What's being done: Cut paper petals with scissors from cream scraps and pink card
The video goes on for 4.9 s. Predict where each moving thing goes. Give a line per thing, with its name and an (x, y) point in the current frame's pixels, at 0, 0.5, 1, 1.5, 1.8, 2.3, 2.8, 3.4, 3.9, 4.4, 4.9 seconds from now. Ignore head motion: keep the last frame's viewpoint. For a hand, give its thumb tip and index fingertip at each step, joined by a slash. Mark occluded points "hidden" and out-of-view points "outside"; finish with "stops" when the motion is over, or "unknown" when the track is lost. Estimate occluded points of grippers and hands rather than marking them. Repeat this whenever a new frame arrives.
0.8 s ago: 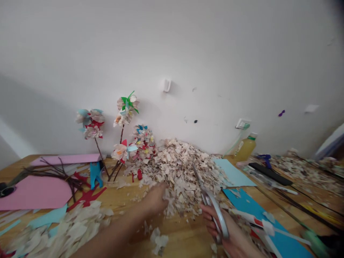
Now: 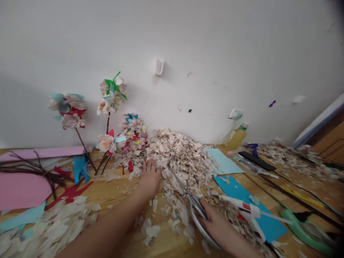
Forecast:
large silver scissors: (189, 197) (205, 199) (196, 203) (159, 207) (155, 206) (158, 206) (159, 209) (155, 210) (158, 208) (164, 205) (173, 210)
cream paper scrap: hidden hidden (165, 206) (143, 246) (141, 242) (143, 237) (141, 239) (141, 236) (143, 239) (147, 236) (146, 243)
left hand: (163, 181)/(166, 172) (184, 223)/(191, 220) (164, 205)/(164, 201) (147, 229)/(150, 235) (141, 242)/(144, 244) (134, 246)/(148, 225) (144, 246)/(144, 230) (143, 242)/(142, 227) (146, 250)/(142, 227) (141, 249)/(139, 220) (141, 232)/(140, 222)
right hand: (195, 214)/(196, 212) (206, 213)/(202, 204) (190, 217)/(192, 205) (151, 234)/(157, 218) (148, 237)/(153, 220) (151, 234)/(156, 219) (147, 237)/(156, 220) (147, 240)/(153, 219) (144, 238)/(154, 219) (155, 229)/(161, 214) (151, 234)/(160, 216)

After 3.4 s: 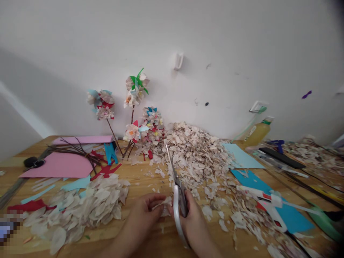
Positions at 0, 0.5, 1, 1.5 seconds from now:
large silver scissors: (177, 188) (180, 186) (185, 184) (194, 187)
left hand: (170, 208)/(167, 198) (174, 212)/(167, 198) (168, 212)/(164, 193) (169, 198)/(165, 194)
right hand: (171, 208)/(175, 195) (169, 207)/(176, 194) (178, 202)/(182, 192) (176, 203)/(182, 191)

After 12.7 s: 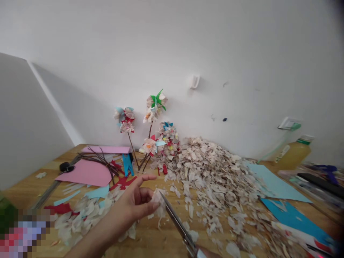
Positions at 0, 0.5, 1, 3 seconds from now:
cream paper scrap: (159, 203) (157, 203) (172, 226) (191, 230)
left hand: (161, 202)/(156, 178) (159, 202)/(155, 178) (173, 232)/(171, 200) (188, 235)/(181, 216)

